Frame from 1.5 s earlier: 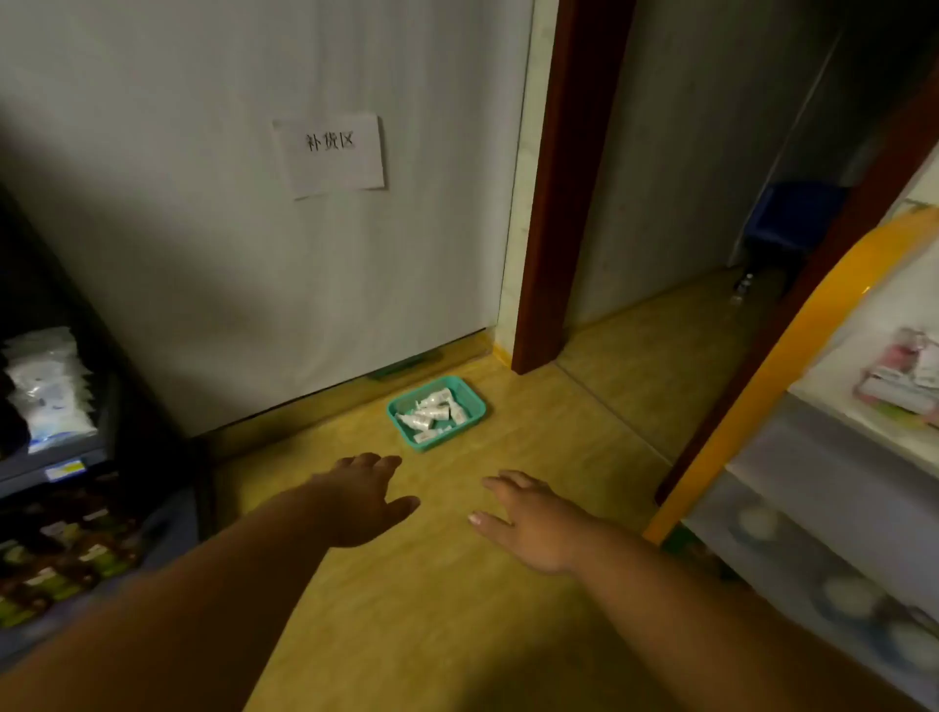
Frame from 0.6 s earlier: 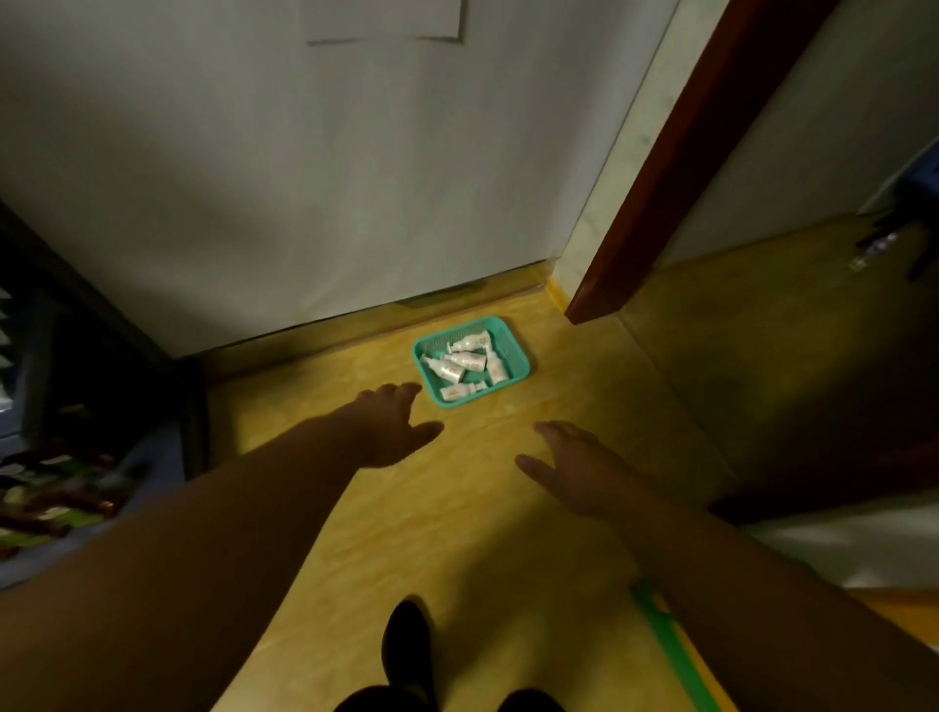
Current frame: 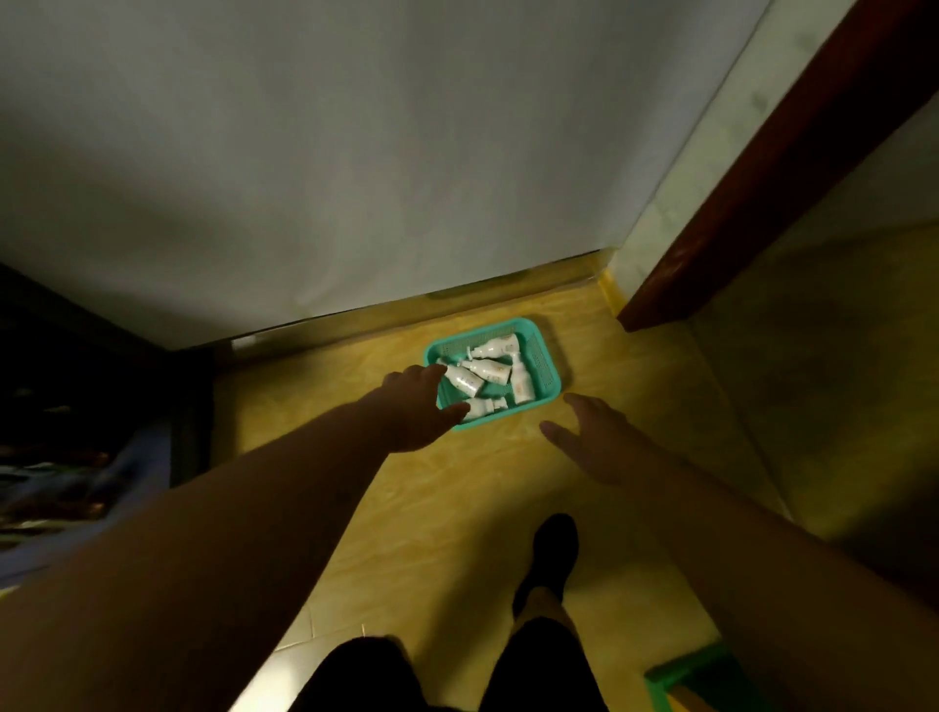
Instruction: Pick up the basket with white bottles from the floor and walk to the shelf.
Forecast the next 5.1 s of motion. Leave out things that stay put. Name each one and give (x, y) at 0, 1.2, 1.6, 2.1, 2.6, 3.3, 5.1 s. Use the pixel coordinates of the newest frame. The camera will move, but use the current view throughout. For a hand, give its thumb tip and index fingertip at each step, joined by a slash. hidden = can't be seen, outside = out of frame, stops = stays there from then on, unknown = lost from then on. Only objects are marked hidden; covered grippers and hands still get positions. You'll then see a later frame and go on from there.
teal plastic basket: (493, 373) (490, 375) (490, 377) (506, 364) (567, 306) outside outside
white pump bottle: (490, 370) (488, 370) (488, 372) (508, 358) (577, 296) outside outside
white pump bottle: (464, 379) (462, 378) (463, 380) (473, 358) (526, 272) outside outside
white pump bottle: (521, 382) (517, 378) (517, 380) (545, 374) (624, 343) outside outside
white pump bottle: (483, 407) (474, 408) (473, 410) (474, 401) (498, 333) outside outside
white pump bottle: (496, 346) (495, 347) (497, 349) (526, 332) (625, 271) outside outside
left hand: (468, 405)/(442, 362) (445, 385)/(434, 351) (439, 388)/(431, 351) (438, 359)/(428, 326) (473, 247)/(486, 197) (646, 574)/(736, 535) outside
right hand: (542, 423)/(564, 393) (536, 356)/(541, 333) (542, 360)/(544, 334) (584, 359)/(587, 327) (705, 329)/(740, 297) outside outside

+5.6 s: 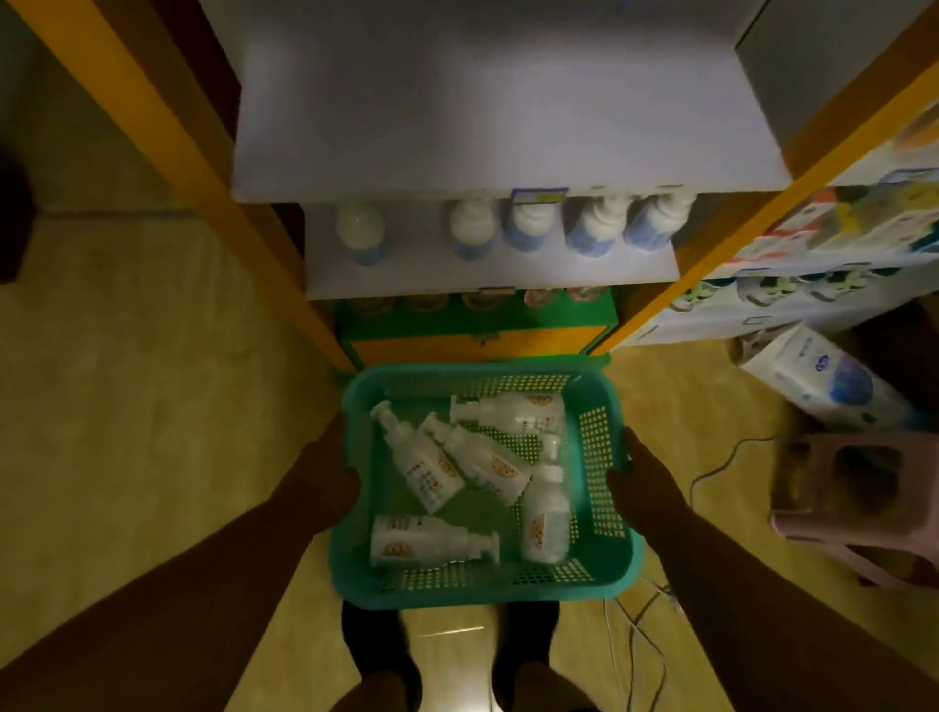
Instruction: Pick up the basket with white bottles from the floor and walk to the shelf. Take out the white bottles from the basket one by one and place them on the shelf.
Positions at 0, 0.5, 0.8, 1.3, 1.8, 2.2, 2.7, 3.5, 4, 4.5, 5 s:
teal plastic basket: (484, 484) (472, 435) (474, 429) (466, 424) stops
white pump bottle: (484, 462) (471, 427) (473, 421) (469, 415) (463, 411) (469, 420) (464, 339) (420, 133) (343, 78) (338, 50) (342, 41)
white pump bottle: (421, 462) (433, 428) (439, 424) stops
white pump bottle: (546, 511) (498, 443) (495, 437) (485, 440) stops
white pump bottle: (423, 542) (437, 475) (446, 463) (441, 454) stops
white pump bottle: (516, 413) (491, 397) (488, 394) stops
left hand: (352, 465)/(334, 407) (393, 435)/(378, 399) (405, 433)/(392, 402) (411, 423)/(396, 400) (396, 429)/(382, 409) (415, 427)/(416, 410) (440, 375)/(442, 346) (409, 215)/(385, 141) (333, 142)/(310, 91) (326, 112)/(313, 67) (333, 106)/(325, 88)
right hand: (608, 465)/(620, 434) (548, 431)/(562, 407) (537, 418)/(550, 393) (533, 413)/(545, 392) (471, 418)/(474, 407) (470, 435)/(482, 418) (474, 377)/(464, 348) (428, 210)/(434, 143) (346, 156)/(364, 86) (341, 120)/(366, 58) (351, 112)/(369, 57)

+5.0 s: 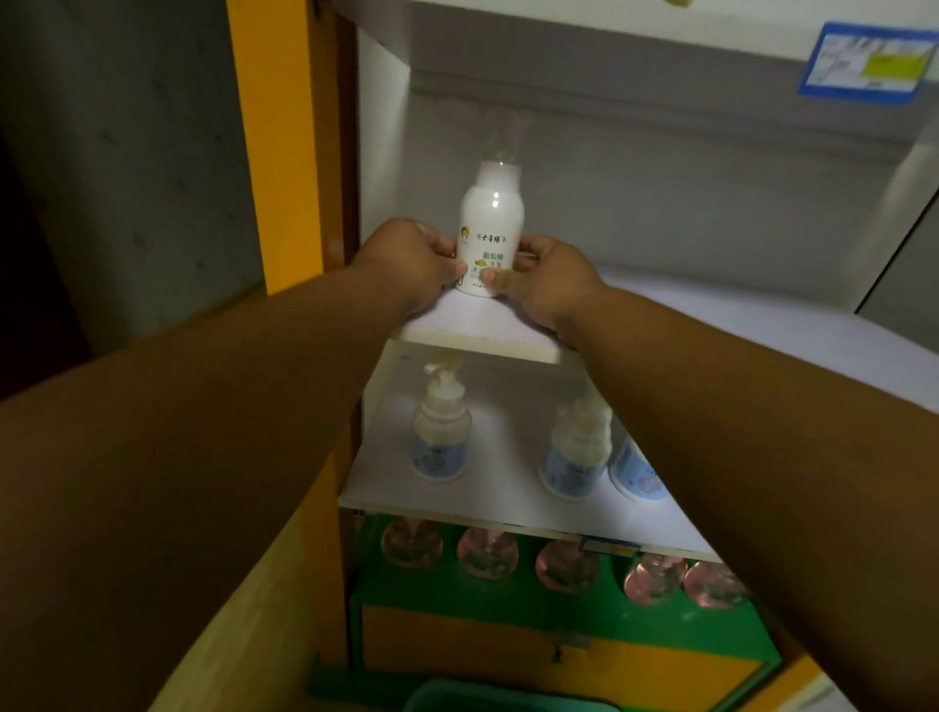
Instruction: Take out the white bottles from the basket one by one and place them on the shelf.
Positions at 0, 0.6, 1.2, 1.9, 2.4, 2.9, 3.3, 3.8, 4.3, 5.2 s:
white pump bottle: outside outside outside outside outside (523, 683) (591, 528) (674, 233) (645, 257) (609, 242)
left hand: (468, 268)/(463, 259) (407, 355)/(402, 319) outside outside outside outside/(509, 683) (560, 579)/(583, 540) (636, 292)/(636, 273) (618, 294)/(613, 286) (591, 284)/(566, 288)
right hand: (481, 285)/(507, 254) (609, 505)/(641, 414) outside outside outside outside/(517, 680) (577, 594)/(576, 522) (654, 298)/(654, 246) (622, 302)/(629, 266) (586, 281)/(593, 267)

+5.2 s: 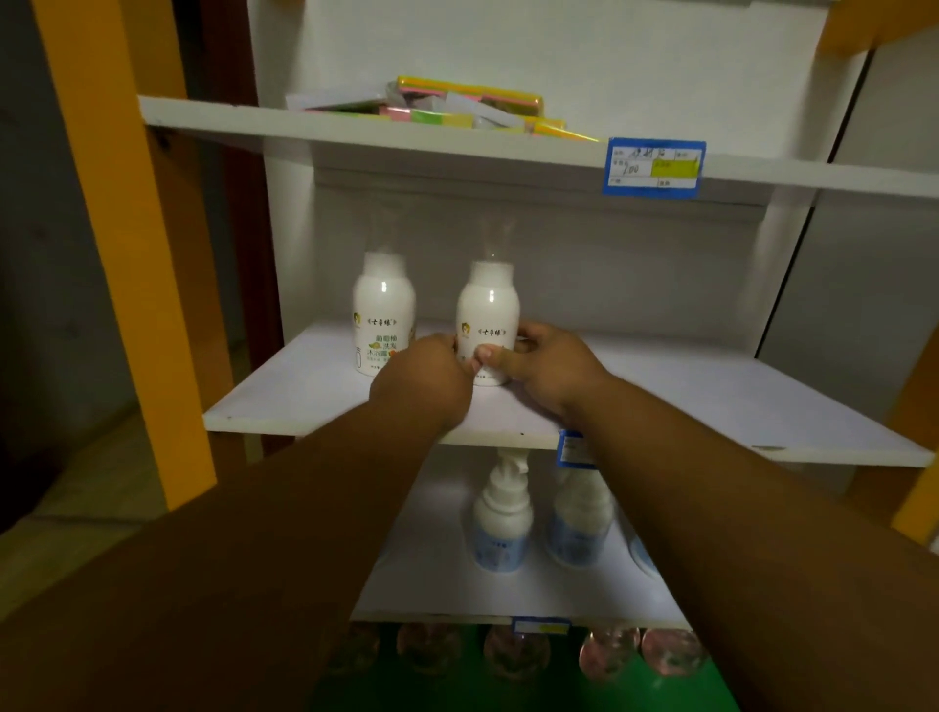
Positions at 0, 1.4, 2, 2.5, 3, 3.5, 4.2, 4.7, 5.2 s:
white pump bottle: outside outside outside outside outside (600, 665) (614, 345) (597, 336) (588, 328)
left hand: (482, 357)/(464, 360) outside outside outside outside outside/(578, 665) (616, 407)/(576, 362) (565, 391)/(565, 362) (537, 399)/(546, 358)
right hand: (476, 355)/(490, 338) outside outside outside outside outside/(607, 581) (597, 364)/(605, 337) (583, 351)/(594, 334) (573, 360)/(592, 334)

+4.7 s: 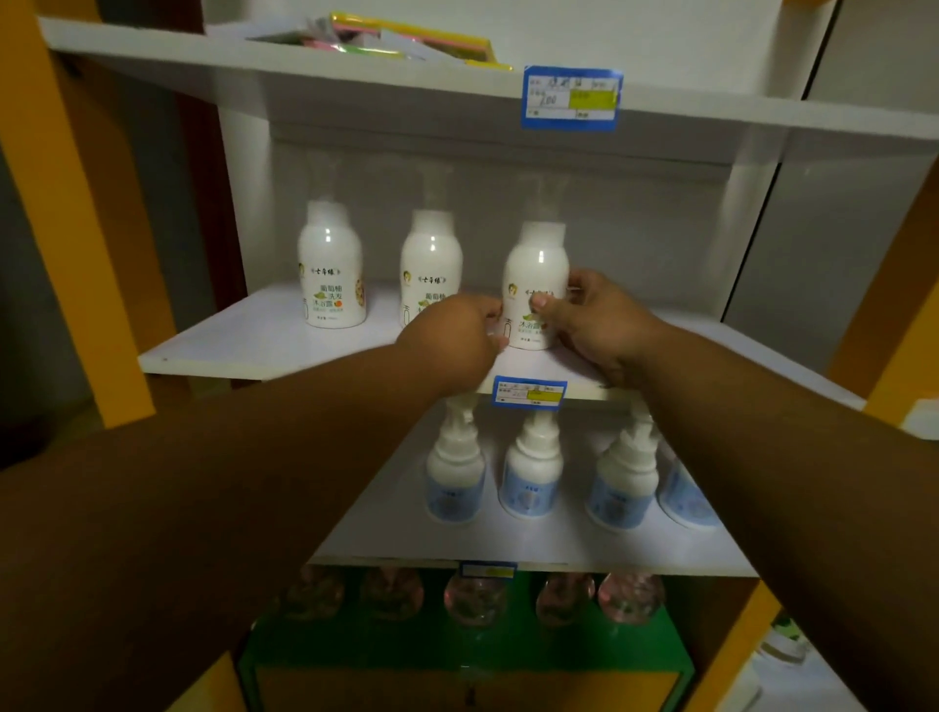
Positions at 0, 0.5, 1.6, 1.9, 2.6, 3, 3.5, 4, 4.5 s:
white pump bottle: outside outside outside outside outside outside outside (484, 470) (614, 281)
left hand: (506, 339)/(510, 313) (481, 349)/(495, 311) (477, 354)/(495, 308) outside outside outside outside/(441, 710) (508, 512)/(534, 493) (562, 342)/(597, 349)
right hand: (527, 302)/(544, 288) (521, 313)/(544, 290) (563, 311)/(605, 275) (511, 679)/(497, 638) outside outside outside (561, 531)/(528, 482) (649, 379)/(625, 335)

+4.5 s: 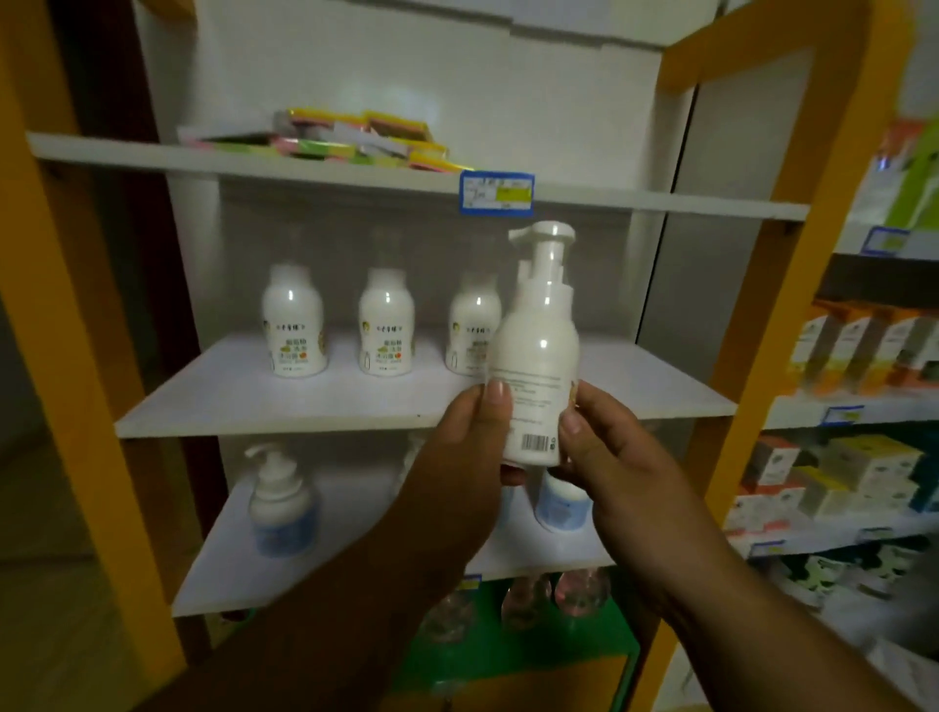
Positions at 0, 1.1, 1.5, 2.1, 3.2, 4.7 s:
white pump bottle: (534, 364) (601, 341) (579, 331) (557, 317) hidden hidden
white pump bottle: outside outside outside outside outside (505, 599)
left hand: (505, 390)/(532, 389) (594, 392)/(578, 351) (575, 369)/(566, 365) (546, 377)/(550, 353) outside (488, 665)/(495, 620)
right hand: (569, 413)/(550, 380) (606, 377)/(610, 339) (578, 365)/(604, 332) (554, 360)/(564, 347) outside (566, 684)/(540, 634)

